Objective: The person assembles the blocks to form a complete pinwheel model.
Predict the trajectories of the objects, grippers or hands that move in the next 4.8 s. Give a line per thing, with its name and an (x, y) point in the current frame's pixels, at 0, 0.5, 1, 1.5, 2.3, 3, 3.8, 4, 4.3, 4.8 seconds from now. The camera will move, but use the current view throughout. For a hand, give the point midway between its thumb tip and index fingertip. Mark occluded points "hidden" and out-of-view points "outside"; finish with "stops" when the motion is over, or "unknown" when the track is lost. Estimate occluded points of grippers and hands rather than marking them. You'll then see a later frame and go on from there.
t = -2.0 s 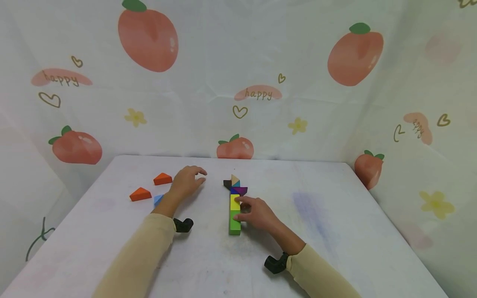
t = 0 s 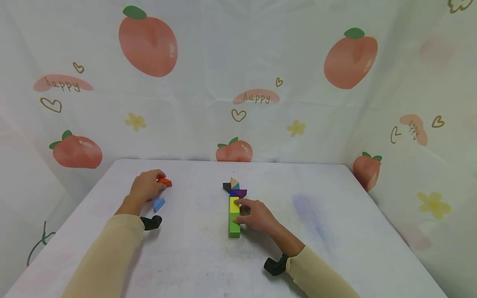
orange triangular block: (165, 182) (173, 178) (186, 178) (198, 183) (214, 189) (220, 189) stops
left hand: (160, 183) (170, 178) (184, 177) (197, 183) (215, 188) (220, 187) (222, 186) stops

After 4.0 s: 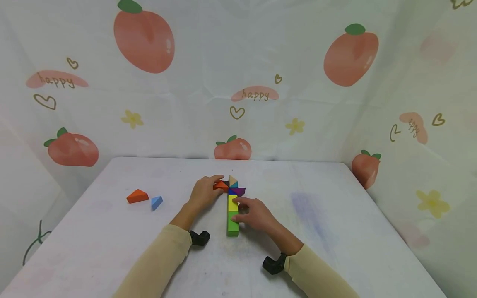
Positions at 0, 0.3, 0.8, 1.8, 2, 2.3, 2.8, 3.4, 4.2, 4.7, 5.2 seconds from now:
light blue triangular block: (157, 203) (157, 203) (157, 203) (157, 203) (157, 203) hidden hidden hidden (160, 201) (171, 194) (185, 191)
left hand: (221, 184) (221, 185) (222, 184) (212, 177) (205, 176) (196, 176) (178, 185) (159, 199) (156, 202) (166, 197) (181, 192)

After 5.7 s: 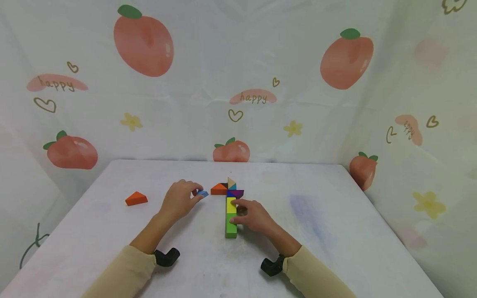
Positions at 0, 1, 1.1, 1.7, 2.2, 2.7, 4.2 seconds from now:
light blue triangular block: (203, 195) (220, 197) (220, 197) (223, 196) stops
left hand: (200, 195) (218, 198) (218, 199) (218, 199) (219, 196) (219, 196) (211, 190)

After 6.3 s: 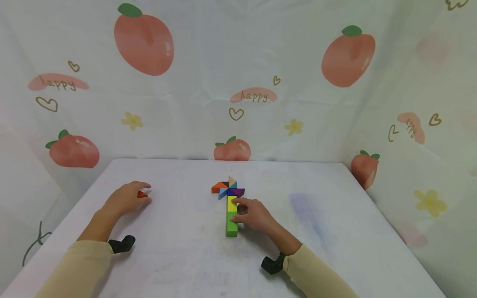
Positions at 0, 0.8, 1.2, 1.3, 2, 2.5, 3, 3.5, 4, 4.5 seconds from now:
orange triangular block: (142, 195) (140, 196) (144, 195) (147, 195) (165, 193) (181, 198) (201, 201) (211, 203) (214, 203) (218, 202)
left hand: (146, 196) (139, 199) (143, 197) (145, 196) (164, 194) (180, 198) (201, 202) (209, 204) (211, 206) (217, 207)

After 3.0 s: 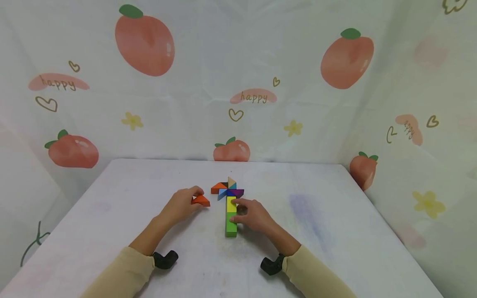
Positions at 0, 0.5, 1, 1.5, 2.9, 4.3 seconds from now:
orange triangular block: (200, 201) (211, 203) (214, 203) (218, 202) (223, 199) hidden
left hand: (200, 202) (209, 204) (211, 207) (217, 208) (222, 204) unknown

